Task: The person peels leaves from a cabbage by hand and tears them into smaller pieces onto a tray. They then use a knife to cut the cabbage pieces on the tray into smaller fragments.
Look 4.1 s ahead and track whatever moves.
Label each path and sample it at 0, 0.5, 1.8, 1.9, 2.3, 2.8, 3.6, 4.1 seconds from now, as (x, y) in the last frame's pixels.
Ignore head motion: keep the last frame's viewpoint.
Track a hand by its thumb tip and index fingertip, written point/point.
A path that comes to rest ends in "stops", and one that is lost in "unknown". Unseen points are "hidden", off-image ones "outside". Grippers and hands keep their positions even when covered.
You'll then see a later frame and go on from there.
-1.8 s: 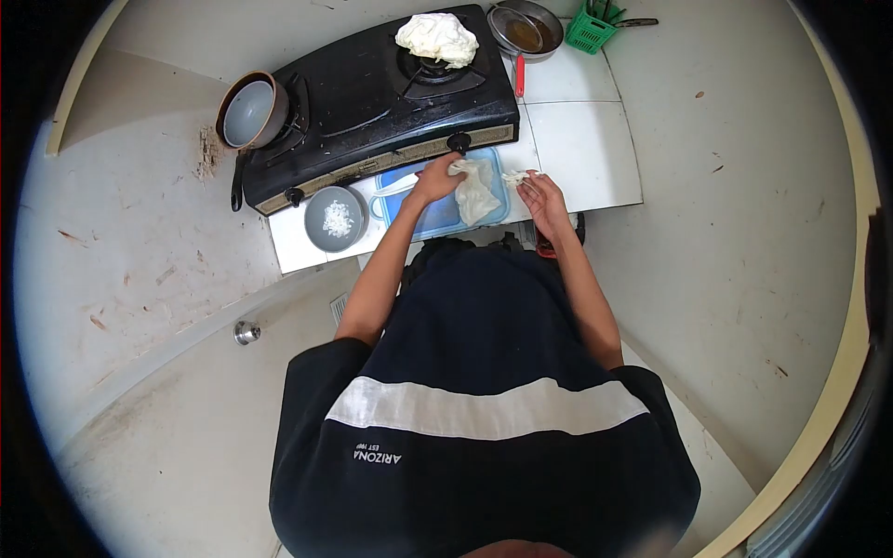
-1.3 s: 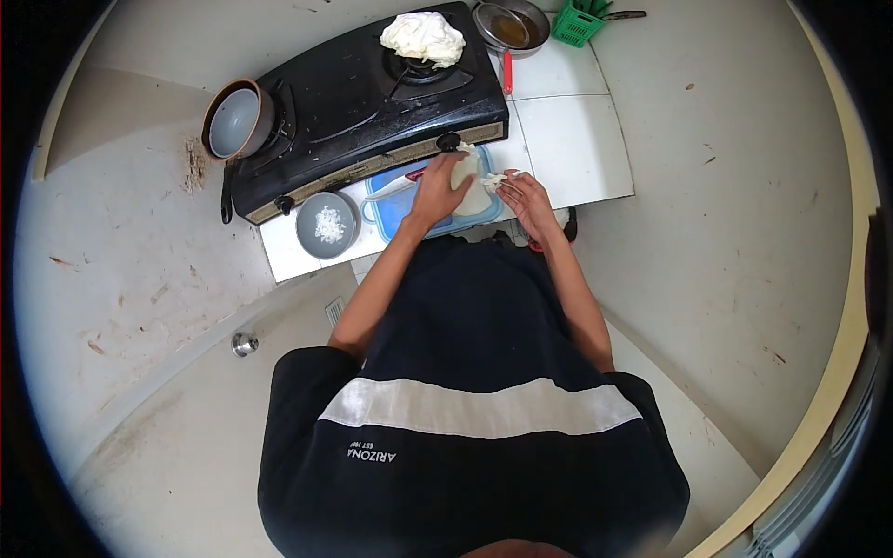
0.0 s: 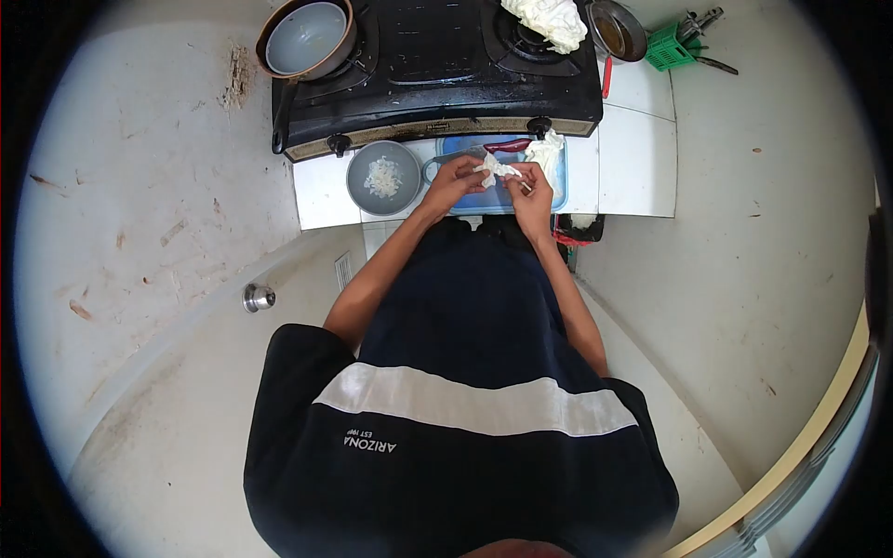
left hand: (486, 174)/(487, 167) (472, 169)/(474, 153) (472, 177)/(483, 163) (472, 179)/(482, 163) (472, 174)/(479, 164) (470, 150)/(476, 156) (463, 151)/(471, 153) (465, 151)/(467, 149)
right hand: (508, 177)/(510, 166) (518, 161)/(520, 151) (492, 172)/(493, 160) (491, 170)/(490, 158) (495, 165)/(489, 153) (496, 161)/(491, 151) (493, 163)/(494, 150) (496, 167)/(500, 149)

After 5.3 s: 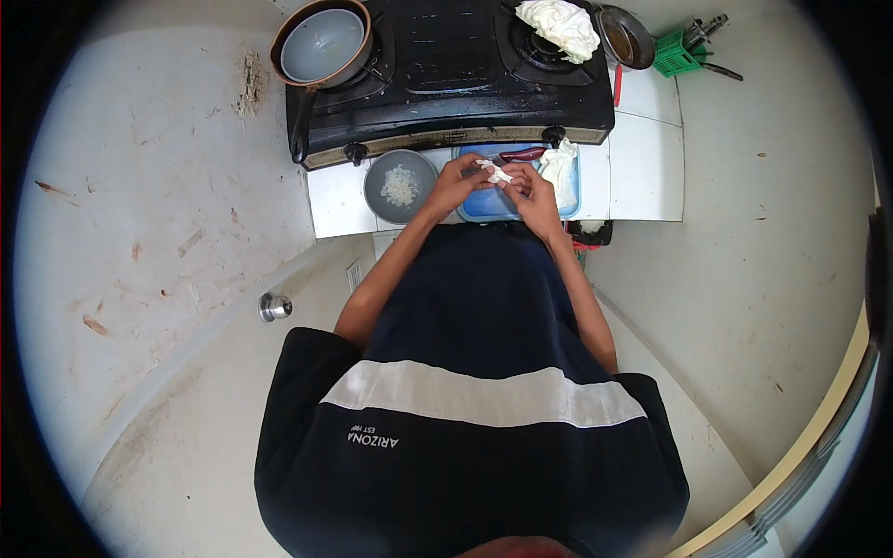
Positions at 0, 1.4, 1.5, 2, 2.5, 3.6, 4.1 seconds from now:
right hand: (501, 184)/(504, 170) (509, 181)/(508, 177) (509, 180)/(509, 176) (506, 174)/(505, 168) (509, 166)/(509, 154) stops

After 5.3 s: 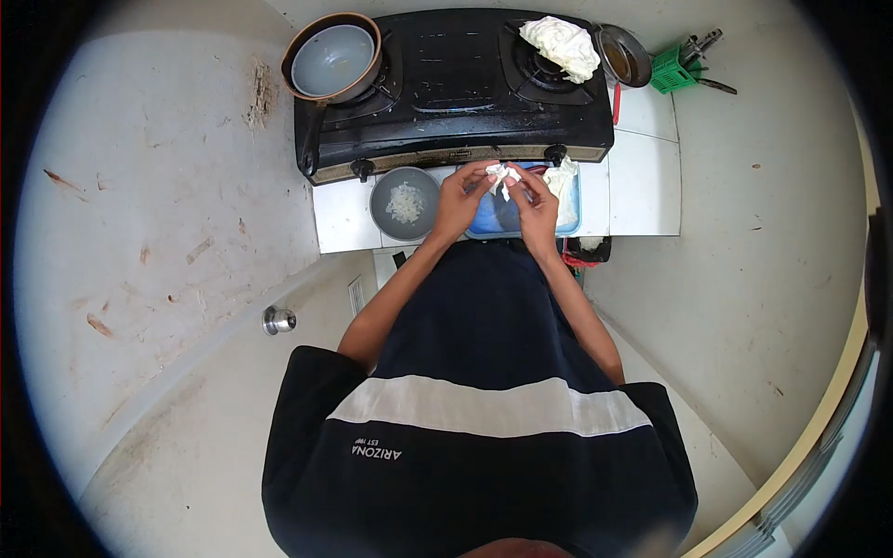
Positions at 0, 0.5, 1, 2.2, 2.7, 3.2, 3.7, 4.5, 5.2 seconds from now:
small bundle of cabbage leaf pieces: (502, 176) (500, 178) (498, 182) (490, 201) (480, 214) (497, 193) stops
red-handled kitchen knife: (520, 172) (520, 172) (520, 172) (510, 180) (527, 182) (579, 208) (556, 216) (546, 213) (540, 211)
left hand: (496, 179)/(497, 165) (500, 184)/(492, 176) (491, 178)/(493, 165) (493, 201)/(485, 190) (483, 214)/(480, 206) (496, 200)/(496, 196) stops
right hand: (507, 182)/(508, 168) (509, 180)/(507, 164) (499, 189)/(501, 173) (523, 181)/(517, 167) (515, 178)/(516, 164) (546, 218)/(557, 206) (532, 233)/(540, 231) (522, 229)/(531, 228) (515, 225)/(527, 226)

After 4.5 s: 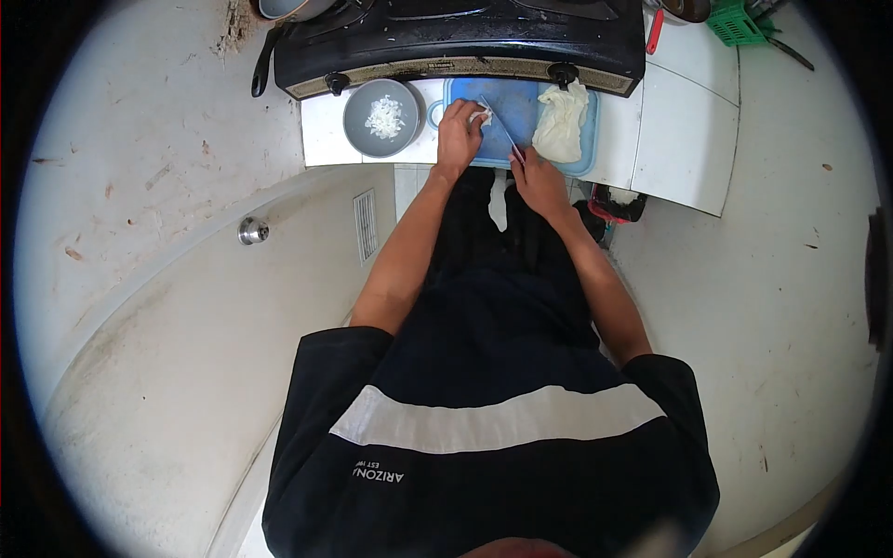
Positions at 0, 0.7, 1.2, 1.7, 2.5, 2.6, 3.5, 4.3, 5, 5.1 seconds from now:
right hand: (511, 159)/(526, 160) (504, 153)/(522, 157) (503, 151)/(520, 156) (510, 160)/(526, 161) (500, 154)/(516, 156) (506, 162)/(522, 165) (505, 162)/(522, 164) (495, 150)/(510, 151) (509, 162)/(525, 165) (508, 161)/(522, 162)

